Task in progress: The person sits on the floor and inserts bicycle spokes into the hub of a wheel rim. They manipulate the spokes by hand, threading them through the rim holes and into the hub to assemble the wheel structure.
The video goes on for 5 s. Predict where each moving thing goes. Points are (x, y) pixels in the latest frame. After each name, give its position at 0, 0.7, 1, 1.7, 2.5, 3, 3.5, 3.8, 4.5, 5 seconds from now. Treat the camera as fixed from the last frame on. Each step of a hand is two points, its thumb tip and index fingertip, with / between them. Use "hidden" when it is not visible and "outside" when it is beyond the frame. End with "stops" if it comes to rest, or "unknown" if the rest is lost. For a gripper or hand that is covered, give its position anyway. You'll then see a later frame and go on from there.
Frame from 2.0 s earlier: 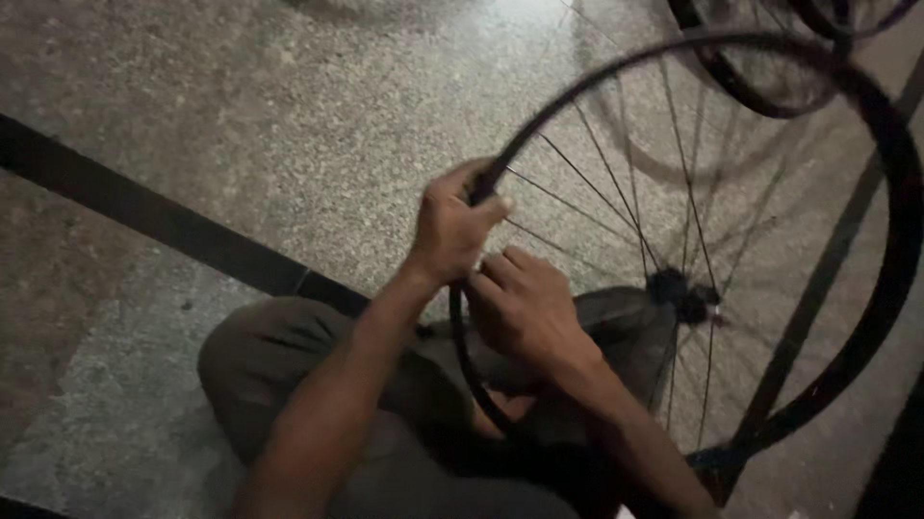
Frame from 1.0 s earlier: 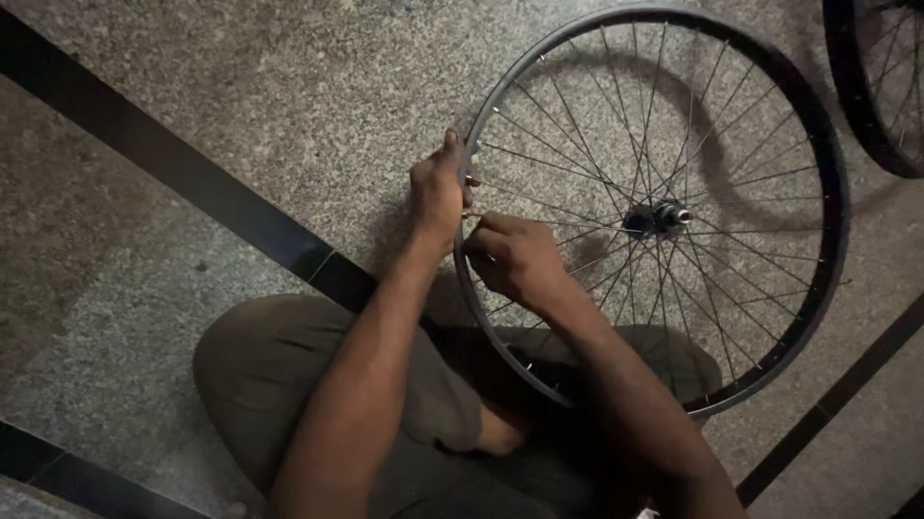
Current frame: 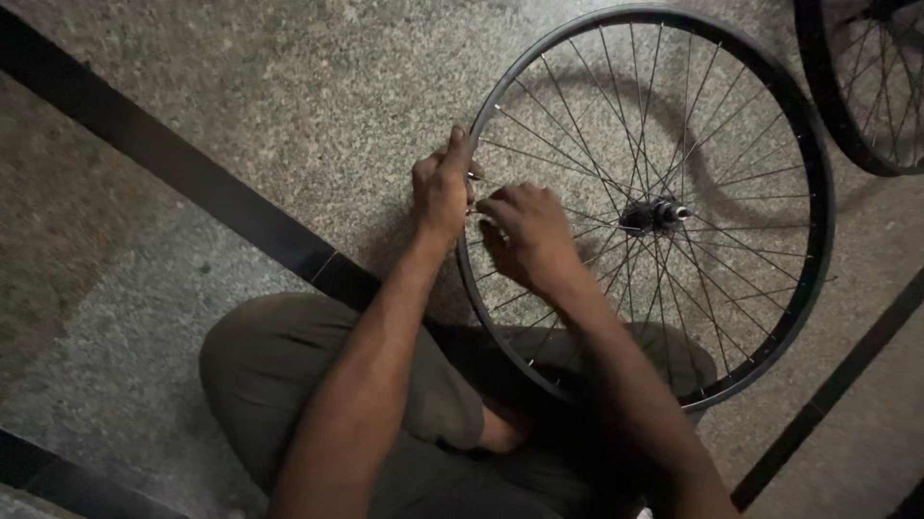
spoked bicycle wheel with black and silver rim: (653, 215) (644, 250) (646, 244) (646, 246) (641, 257) (646, 245) stops
left hand: (455, 129)/(473, 177) (491, 152)/(488, 164) (489, 151)/(487, 160) (488, 150)/(486, 166) (494, 160)/(486, 167) (489, 155)/(480, 160) stops
right hand: (486, 227)/(480, 211) (475, 294)/(478, 287) (482, 292)/(481, 284) (475, 292)/(481, 281) (485, 293)/(472, 274) (489, 314)/(476, 300) (481, 308)/(482, 295) (489, 318)/(487, 305) (483, 314)/(477, 294) (480, 281)/(467, 265)

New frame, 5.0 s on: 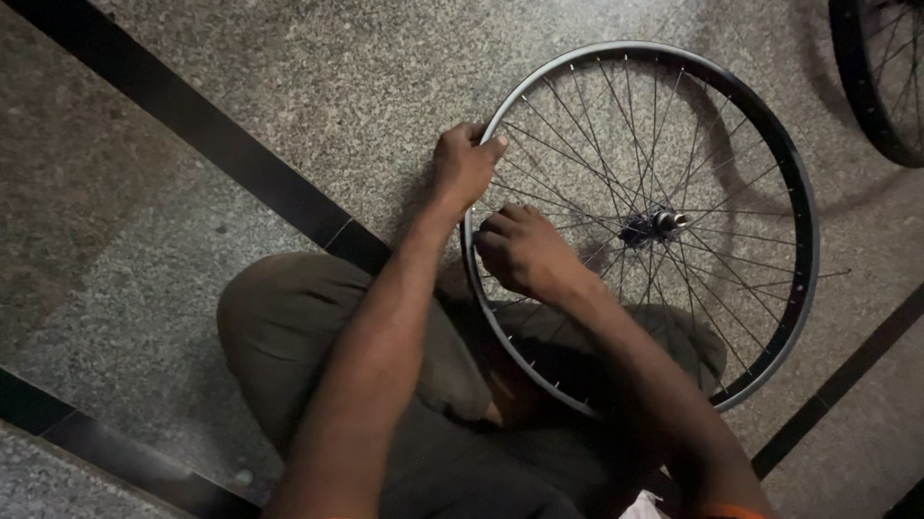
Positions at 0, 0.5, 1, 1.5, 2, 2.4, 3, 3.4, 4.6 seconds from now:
spoked bicycle wheel with black and silver rim: (648, 229) (649, 230) (648, 229) (655, 210) stops
left hand: (501, 142)/(491, 146) (502, 143)/(489, 149) (500, 143)/(491, 146) (496, 145)/(479, 114) (498, 147)/(492, 116) (500, 140)/(491, 109) (485, 118)/(493, 121) (482, 114)/(490, 116) (477, 115)/(482, 125)
right hand: (491, 259)/(479, 243) (486, 259)/(483, 251) (504, 226)/(490, 212) (507, 271)/(499, 263) (502, 265)/(496, 254) (500, 271)/(499, 259) (495, 260)/(503, 255) (504, 231)/(498, 213) (500, 272)/(500, 262)

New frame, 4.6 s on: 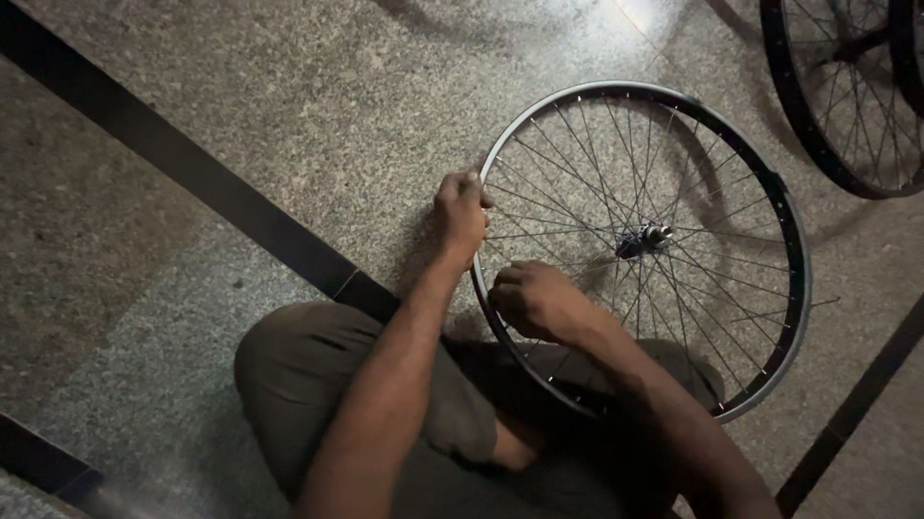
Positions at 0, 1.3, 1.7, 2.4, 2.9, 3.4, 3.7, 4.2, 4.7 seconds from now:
spoked bicycle wheel with black and silver rim: (642, 245) (645, 250) (644, 233) (646, 225) (647, 227) (651, 231) (648, 246) stops
left hand: (473, 177)/(478, 186) (494, 182)/(489, 164) (487, 173)/(492, 155) (472, 163)/(478, 175) (472, 166)/(477, 175) (482, 163)/(482, 167) (489, 168)/(489, 156) stops
right hand: (502, 316)/(501, 306) (501, 303)/(493, 291) (504, 300)/(504, 294) (501, 299)/(500, 291) (501, 299)/(505, 292) (506, 268)/(494, 257) (504, 306)/(504, 301) (497, 298)/(508, 292) (497, 299)/(503, 292)

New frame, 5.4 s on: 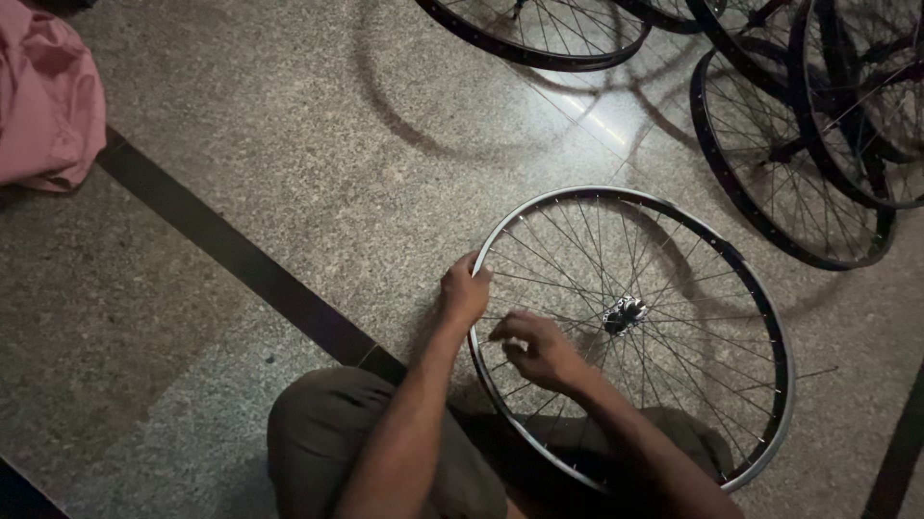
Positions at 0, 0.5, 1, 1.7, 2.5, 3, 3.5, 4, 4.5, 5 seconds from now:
spoked bicycle wheel with black and silver rim: (625, 321) (631, 314) (633, 309) (625, 294) (647, 341) (633, 348) (635, 347) (654, 344) stops
left hand: (488, 268)/(481, 256) (494, 270)/(479, 252) (496, 274)/(489, 252) (483, 253)/(477, 228) (509, 263)/(506, 245) (501, 271)/(496, 251) (501, 272)/(494, 252) (512, 275)/(503, 257) (509, 274)/(507, 257) (516, 270)/(511, 254)
right hand: (509, 348)/(493, 342) (506, 361)/(505, 359) (501, 358)/(508, 353) (500, 351)/(495, 345) (512, 369)/(513, 362) (501, 390)/(495, 383) (502, 381)/(493, 371) (525, 376)/(517, 369) (510, 391)/(512, 379) (515, 396)/(510, 376)

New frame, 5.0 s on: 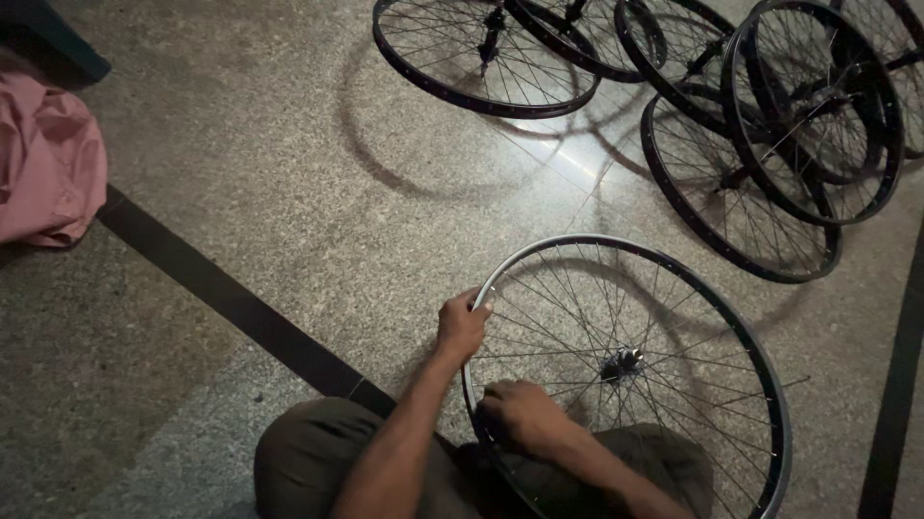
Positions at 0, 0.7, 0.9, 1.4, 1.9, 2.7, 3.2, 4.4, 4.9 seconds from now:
spoked bicycle wheel with black and silver rim: (624, 371) (621, 373) (621, 371) (622, 382) (617, 386) (622, 385) (618, 365) (599, 349) (600, 359)
left hand: (489, 305)/(485, 290) (490, 305)/(484, 293) (490, 302)/(482, 288) (495, 300)/(483, 281) (490, 305)/(486, 285) (493, 303)/(490, 285) (487, 305)/(486, 284) (465, 289)/(466, 286) (472, 298)/(467, 293)
right hand: (494, 430)/(488, 410) (491, 425)/(494, 411) (493, 418)/(496, 407) (509, 437)/(491, 409) (487, 439)/(483, 430) (483, 450)/(490, 438) (507, 452)/(493, 437) (476, 407)/(467, 393) (476, 414)/(476, 402)

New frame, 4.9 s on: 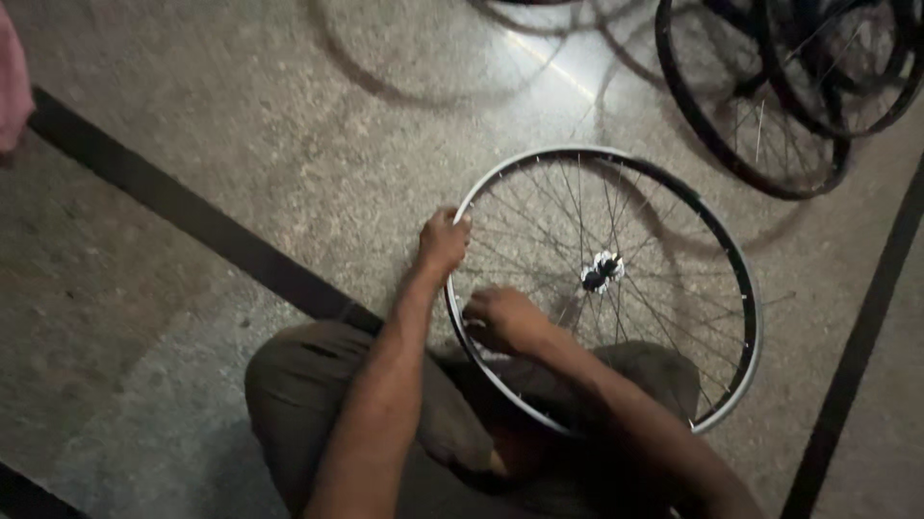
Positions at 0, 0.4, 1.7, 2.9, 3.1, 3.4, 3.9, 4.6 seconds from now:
spoked bicycle wheel with black and silver rim: (602, 277) (603, 289) (608, 287) (603, 295) (604, 291) stops
right hand: (474, 331)/(474, 320) (493, 364)/(477, 350) (487, 357)/(483, 342) (479, 362)/(474, 348) (475, 357)/(473, 340) (478, 362)/(473, 347) (479, 356)/(474, 343) (468, 329)/(459, 313)

